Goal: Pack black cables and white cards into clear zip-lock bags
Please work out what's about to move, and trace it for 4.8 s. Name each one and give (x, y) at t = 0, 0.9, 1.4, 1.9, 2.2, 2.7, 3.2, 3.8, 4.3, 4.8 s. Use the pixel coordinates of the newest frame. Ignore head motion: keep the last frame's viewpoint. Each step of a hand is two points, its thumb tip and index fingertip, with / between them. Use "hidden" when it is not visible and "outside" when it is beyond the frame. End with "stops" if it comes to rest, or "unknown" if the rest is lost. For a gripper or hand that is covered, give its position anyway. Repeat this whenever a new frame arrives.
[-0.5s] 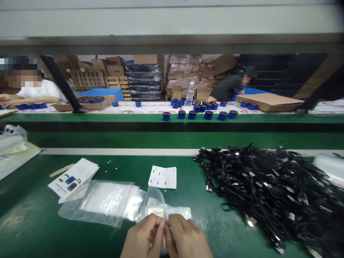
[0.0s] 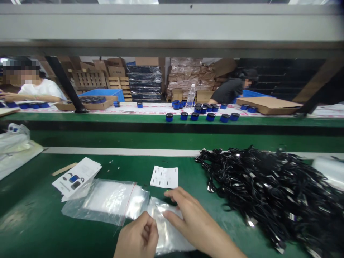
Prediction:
clear zip-lock bag: (156, 229) hidden hidden (160, 229) (166, 234) (155, 224) (161, 221) (151, 208) (153, 213) (139, 235)
white printed card: (164, 177) (165, 174) (166, 175) (170, 199) (165, 211) (181, 207) (186, 228) (178, 228) (185, 228) (180, 227)
right hand: (166, 211)/(163, 198) (149, 176)/(157, 170) (166, 175)/(171, 179) (174, 202)/(175, 208) (177, 216)/(176, 218) (188, 207)/(196, 219) (197, 236)/(207, 238) (187, 229)/(196, 234) (193, 226)/(199, 231) (184, 222)/(191, 230)

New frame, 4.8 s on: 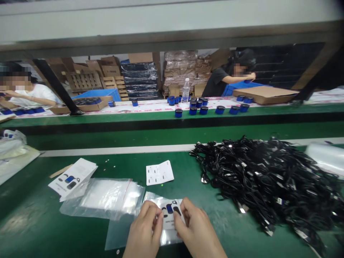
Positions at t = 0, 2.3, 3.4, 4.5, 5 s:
clear zip-lock bag: (132, 228) (151, 230) (159, 215) (153, 211) (153, 214)
white printed card: (171, 218) (157, 211) (180, 210) (162, 209) (154, 212)
left hand: (163, 213)/(162, 222) (155, 219)/(148, 203) (161, 211)/(161, 223) unknown

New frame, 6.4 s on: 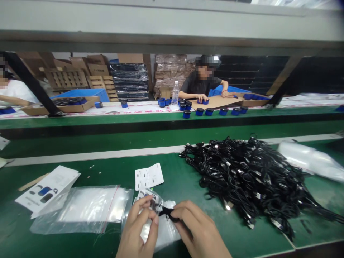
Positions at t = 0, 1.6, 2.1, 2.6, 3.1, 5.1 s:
clear zip-lock bag: (144, 219) (155, 242) (150, 239) (149, 242) (149, 242) hidden
coiled black cable: (168, 214) (153, 255) (146, 245) (145, 247) (147, 247) hidden
left hand: (154, 215)/(158, 223) (154, 233)/(156, 243) (148, 220)/(151, 226) (148, 220)/(150, 230) (147, 223)/(148, 224) unknown
right hand: (180, 220)/(171, 220) (168, 253)/outside (162, 223)/(162, 225) (162, 227)/(162, 235) (157, 225)/(158, 236) (152, 194)/(152, 191)

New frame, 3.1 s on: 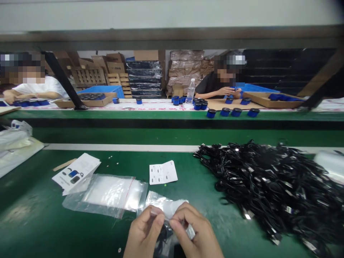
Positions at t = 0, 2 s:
right hand: (173, 219)/(173, 231) (166, 189)/(166, 187)

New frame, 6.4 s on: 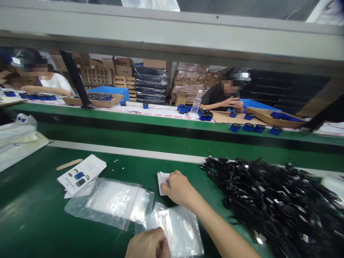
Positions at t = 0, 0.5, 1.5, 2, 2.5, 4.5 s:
clear zip-lock bag: hidden (160, 231) (160, 229) (164, 233) (148, 228) (168, 239)
white printed card: (164, 183) (176, 193) (181, 190) (178, 201) hidden (175, 223)
white printed card: hidden hidden hidden hidden (167, 204) (165, 187)
right hand: (166, 183)/(168, 186) (188, 195)/(188, 207) (190, 191)/(190, 198) (188, 206)/(189, 212) (170, 238)/(162, 206) (184, 225)/(179, 230)

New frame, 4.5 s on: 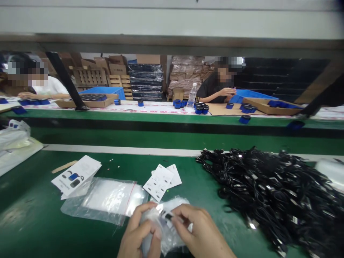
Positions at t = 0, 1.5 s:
clear zip-lock bag: (160, 231) (162, 215)
white printed card: (168, 215) (186, 226)
left hand: (155, 225)/(158, 236) (169, 226)/(170, 240)
right hand: (176, 216)/(172, 222) (182, 227)/(184, 231)

